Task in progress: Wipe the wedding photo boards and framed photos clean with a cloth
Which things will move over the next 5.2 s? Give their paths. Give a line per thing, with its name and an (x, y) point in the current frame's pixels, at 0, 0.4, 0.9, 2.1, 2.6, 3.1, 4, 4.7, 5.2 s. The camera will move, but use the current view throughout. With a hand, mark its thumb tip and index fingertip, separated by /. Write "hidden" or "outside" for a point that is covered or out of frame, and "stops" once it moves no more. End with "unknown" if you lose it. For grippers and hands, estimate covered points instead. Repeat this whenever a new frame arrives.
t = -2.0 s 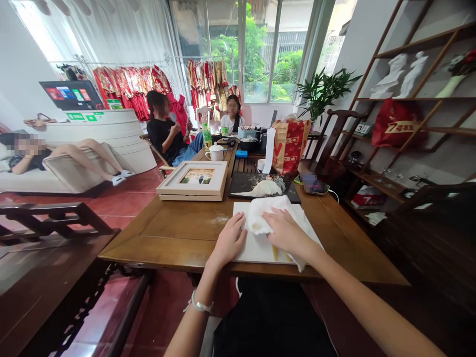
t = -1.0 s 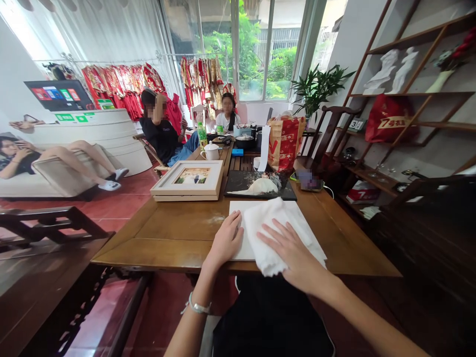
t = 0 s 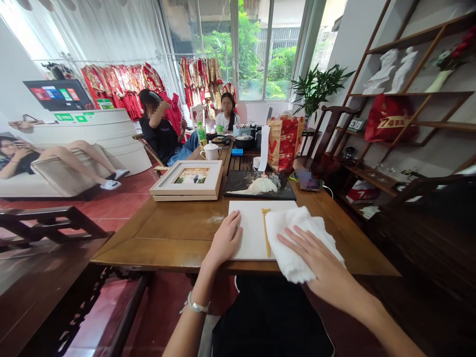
white cleaning cloth: (300, 243) (301, 217) (290, 226) (278, 253) (271, 209) (266, 229) (280, 220) (301, 208) (310, 214)
right hand: (313, 272)/(279, 236) (308, 237)/(286, 212) (296, 251)/(270, 222) (291, 284)/(257, 248) (264, 228)/(253, 208) (270, 256)/(251, 230) (299, 244)/(273, 222) (302, 226)/(285, 206) unknown

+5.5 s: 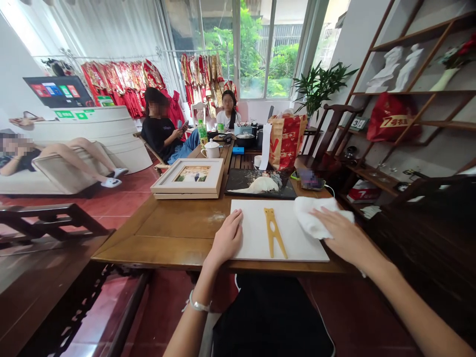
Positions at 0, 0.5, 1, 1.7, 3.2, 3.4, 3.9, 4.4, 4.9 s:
white cleaning cloth: (320, 217) (311, 232) (305, 210) (315, 235) (279, 251) (282, 245) (268, 219) (273, 222) (250, 201)
right hand: (332, 234)/(311, 212) (326, 261)/(289, 231) (307, 224)/(291, 204) (326, 260)/(297, 230) (296, 284)/(259, 245) (293, 274)/(265, 237) (268, 245)/(251, 221) (270, 245)/(255, 222) (252, 213)/(243, 209)

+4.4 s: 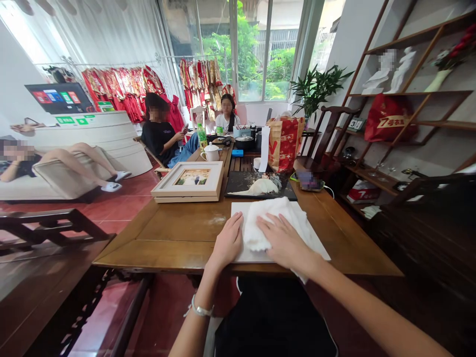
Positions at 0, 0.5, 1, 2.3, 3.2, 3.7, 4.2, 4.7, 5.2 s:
white cleaning cloth: (273, 224) (250, 203) (311, 214) (296, 207) (288, 206) (302, 253) (267, 207) (281, 255) (273, 213)
right hand: (271, 247)/(255, 225) (252, 216)/(243, 212) (316, 231)/(298, 209) (299, 227)/(279, 206) (285, 223)/(271, 204) (320, 290)/(283, 250) (270, 223)/(256, 206) (310, 295)/(267, 255) (270, 237)/(251, 214)

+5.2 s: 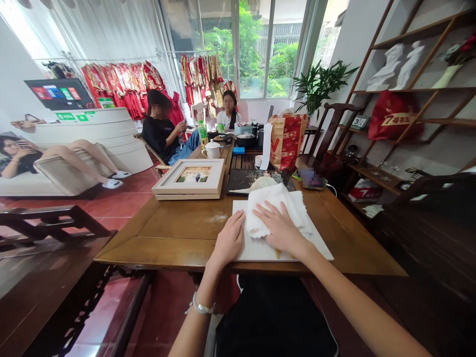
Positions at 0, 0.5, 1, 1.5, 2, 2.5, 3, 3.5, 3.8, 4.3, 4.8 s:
white cleaning cloth: (275, 211) (276, 234) (252, 202) (297, 202) (284, 245) (305, 210) (318, 255) (299, 204) (298, 226) (307, 214) (278, 223)
right hand: (272, 235)/(253, 212) (295, 262)/(269, 233) (248, 211)/(241, 210) (297, 214)/(285, 200) (302, 280)/(261, 245) (310, 230)/(289, 207) (336, 288)/(293, 250) (299, 222)/(280, 203) (305, 255)/(274, 223) (311, 232)/(290, 210) (284, 253)/(258, 223)

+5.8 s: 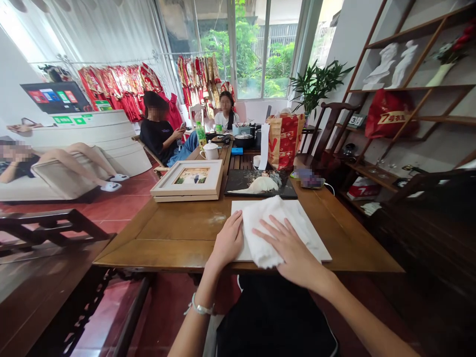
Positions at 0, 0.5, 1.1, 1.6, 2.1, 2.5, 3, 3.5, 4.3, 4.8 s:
white cleaning cloth: (269, 230) (290, 219) (281, 247) (252, 202) (291, 206) (296, 206) (304, 251) (289, 206) (300, 210) (299, 242)
right hand: (284, 263)/(253, 232) (289, 239)/(270, 214) (300, 283)/(260, 248) (245, 211)/(238, 208) (296, 221)/(283, 206) (279, 215)/(275, 200) (302, 284)/(281, 247) (283, 213)/(276, 197) (298, 224)/(283, 204) (312, 271)/(276, 238)

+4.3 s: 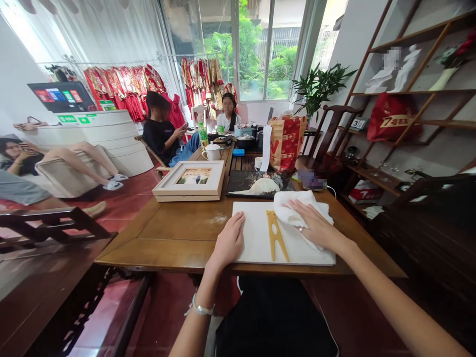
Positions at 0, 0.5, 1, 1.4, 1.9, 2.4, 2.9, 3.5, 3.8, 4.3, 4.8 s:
white cleaning cloth: (301, 212) (300, 245) (290, 207) (293, 245) (298, 214) (274, 222) (295, 220) (271, 232) (277, 245) (268, 215) (271, 225)
right hand: (299, 226)/(284, 205) (312, 273)/(277, 239) (283, 218)/(275, 200) (298, 269)/(271, 237) (289, 221)/(281, 205) (284, 251)/(256, 224) (294, 234)/(280, 213) (281, 264)/(254, 234) (287, 279)/(258, 242) (262, 239)/(250, 215) (274, 243)/(261, 224)

